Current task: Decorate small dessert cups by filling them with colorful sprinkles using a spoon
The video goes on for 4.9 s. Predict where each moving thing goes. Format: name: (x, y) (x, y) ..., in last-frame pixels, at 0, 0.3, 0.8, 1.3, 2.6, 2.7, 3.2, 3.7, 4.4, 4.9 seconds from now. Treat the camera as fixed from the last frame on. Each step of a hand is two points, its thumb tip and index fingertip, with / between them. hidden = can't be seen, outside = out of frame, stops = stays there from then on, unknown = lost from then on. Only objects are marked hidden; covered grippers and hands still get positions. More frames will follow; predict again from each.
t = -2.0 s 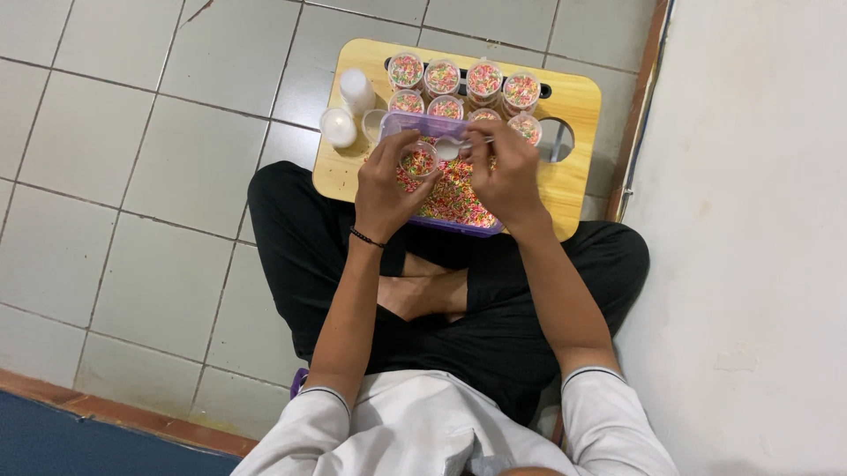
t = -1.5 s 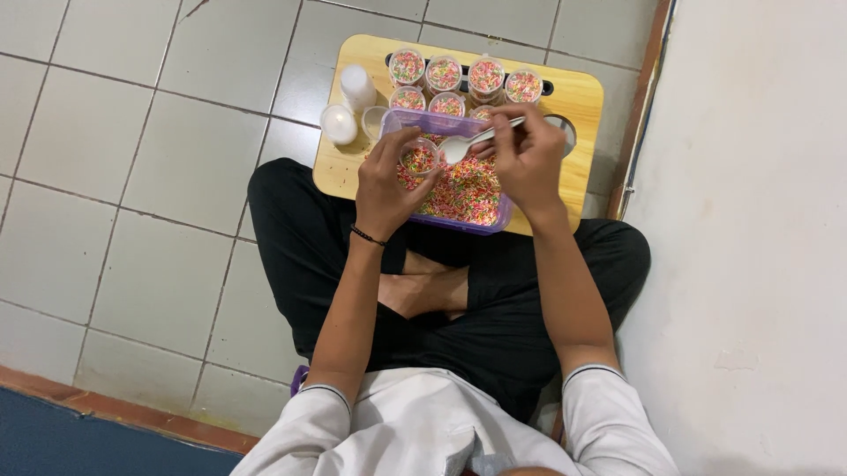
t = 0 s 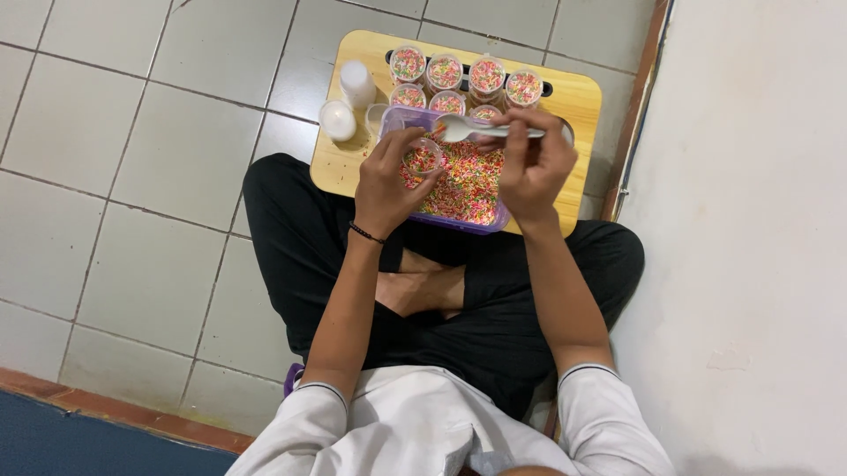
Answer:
white plastic spoon: (487, 130) (489, 126) (462, 156) (498, 122) (501, 122) (493, 125) (478, 134) (471, 143) stops
small clear cup with hinged lid: (422, 160) (421, 159) (422, 157) (420, 159) (421, 158) (421, 158) (405, 150) (420, 156) (434, 164) (430, 164)
left hand: (442, 170)/(424, 129) (443, 171)/(422, 129) (441, 169)/(423, 129) (442, 169)/(422, 130) (444, 170)/(423, 129) (444, 170)/(423, 129) (429, 157)/(407, 120) (448, 166)/(426, 126) (450, 182)/(453, 142) (444, 170)/(440, 145)
right hand: (515, 122)/(505, 116) (519, 121)/(510, 114) (460, 145)/(454, 145) (528, 110)/(517, 108) (533, 110)/(520, 106) (522, 119)/(510, 113) (488, 125)/(481, 124) (474, 130)/(471, 129) (475, 132)/(471, 127) (480, 128)/(478, 124)

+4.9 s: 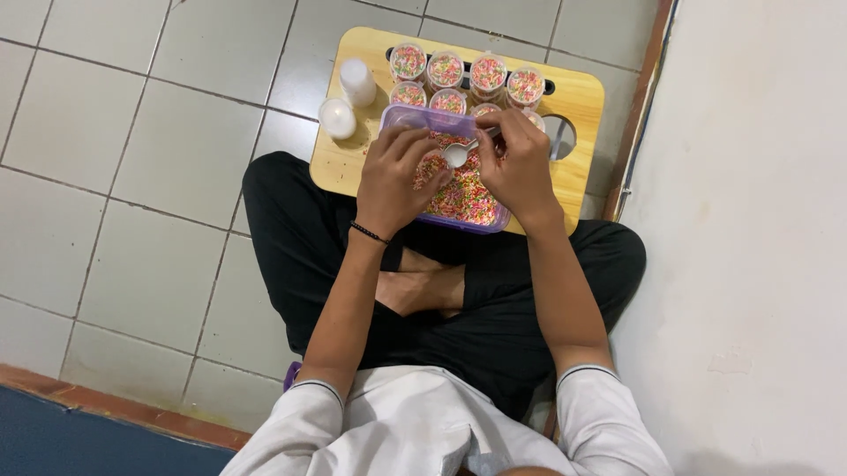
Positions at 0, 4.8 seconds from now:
small clear cup with hinged lid: (429, 164) (410, 151)
left hand: (443, 170)/(438, 144) (291, 242)/(291, 239)

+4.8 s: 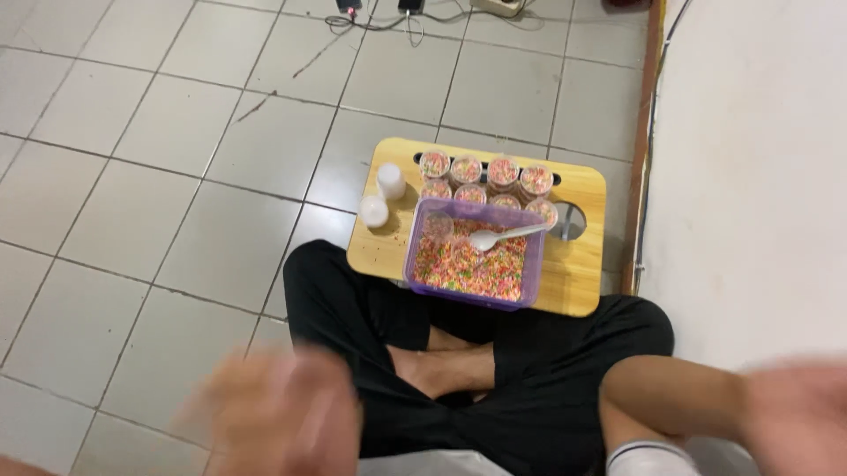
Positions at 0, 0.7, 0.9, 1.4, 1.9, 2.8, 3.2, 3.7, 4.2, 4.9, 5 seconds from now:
white plastic spoon: (506, 234) (505, 238) (505, 240) (499, 242) (502, 242) (507, 241) (511, 239) (501, 231) (490, 223) (525, 205) (526, 205)
small clear cup with hinged lid: (439, 237) (458, 255) (465, 262) (468, 258) (480, 245) (465, 239) (456, 233) (458, 235) (449, 230) (454, 236) (454, 238)
left hand: (332, 321)/(333, 318) (459, 263)/(458, 234) (466, 277)/(477, 235) (472, 281)/(477, 240) (483, 259)/(481, 225) (478, 259)/(472, 213) (476, 252)/(463, 207) (478, 250)/(463, 208) (470, 241)/(452, 202) (471, 250)/(459, 213) (471, 251)/(461, 213)

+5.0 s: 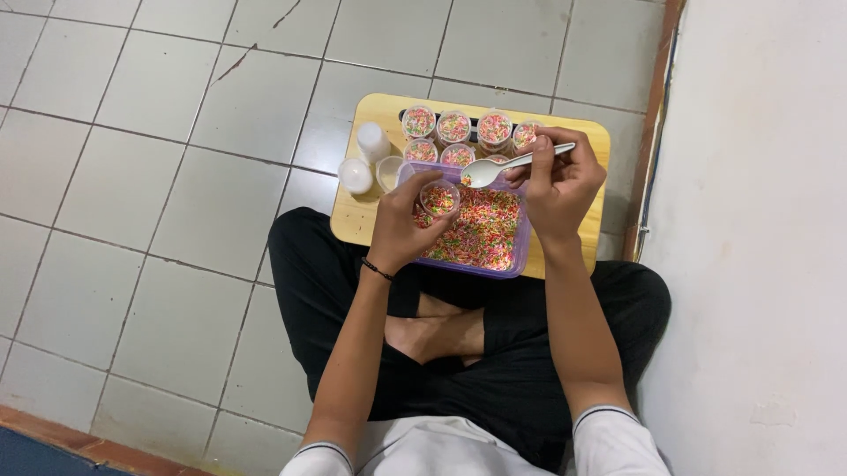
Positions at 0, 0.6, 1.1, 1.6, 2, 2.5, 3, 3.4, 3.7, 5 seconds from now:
white plastic spoon: (513, 163) (490, 180) (490, 180) (488, 179) (473, 194) (507, 170) (504, 173) (473, 201) (489, 179) (478, 193)
right hand: (545, 139)/(536, 135) (490, 157)/(488, 156) (498, 159)/(488, 155) (505, 163)/(500, 158) (470, 171)/(467, 170) (529, 146)/(522, 144) (515, 157)/(509, 157) (476, 172)/(471, 174) (499, 162)/(489, 163) (475, 174)/(472, 178)

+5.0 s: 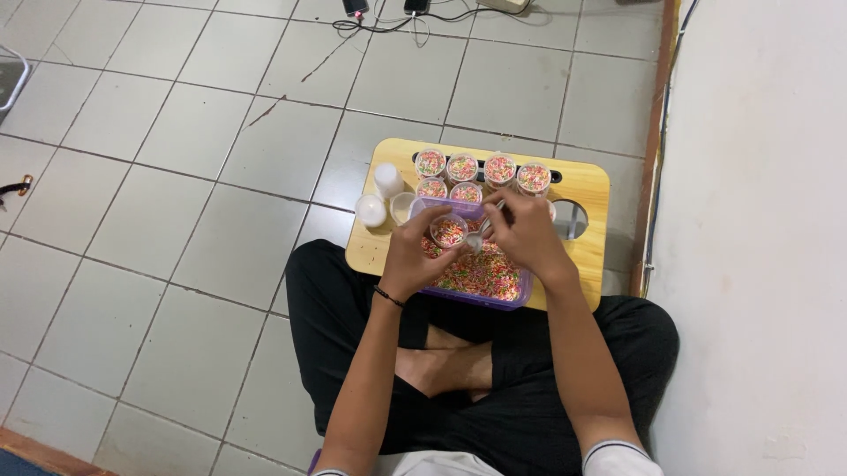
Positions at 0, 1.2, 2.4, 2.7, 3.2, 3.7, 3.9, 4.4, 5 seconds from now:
white plastic spoon: (484, 226) (476, 233) (504, 206) (480, 231) (497, 208) (500, 202) (501, 205) (491, 216) (480, 239)
right hand: (481, 209)/(479, 212) (477, 210)/(475, 211) (516, 190)/(511, 189) (480, 210)/(476, 211) (509, 192)/(502, 192) (519, 194)/(512, 192) (515, 191)/(508, 192) (496, 198)/(493, 201) (480, 216)/(475, 217)

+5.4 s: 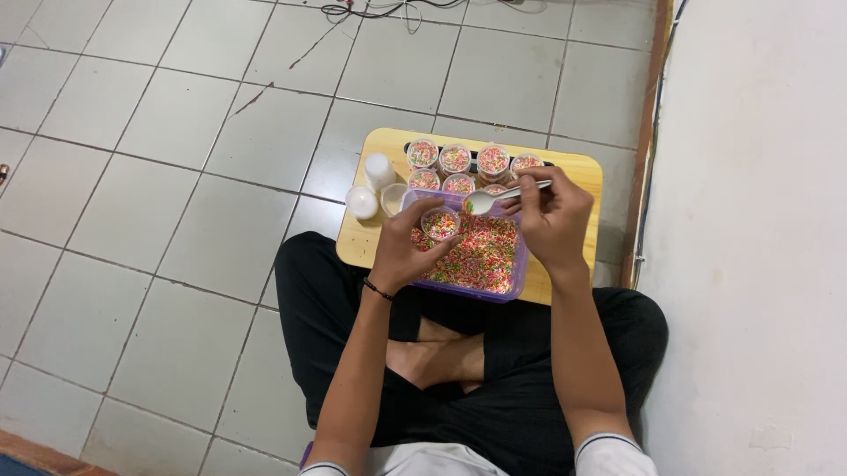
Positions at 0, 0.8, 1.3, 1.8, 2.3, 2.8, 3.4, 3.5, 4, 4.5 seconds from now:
white plastic spoon: (507, 194) (496, 198) (495, 201) (493, 216) hidden hidden hidden (469, 224) stops
left hand: (457, 240)/(446, 198) (465, 250)/(461, 206) (462, 243)/(462, 222) (458, 243)/(451, 202) (454, 239)/(441, 193) stops
right hand: (526, 179)/(517, 180) (508, 186)/(502, 188) (503, 189)/(498, 188) (493, 195)/(487, 194) (475, 217)/(470, 215) (466, 235)/(462, 234) (476, 206)/(474, 207) (471, 208)/(469, 209) (468, 206)/(465, 208) (467, 205)/(462, 208)

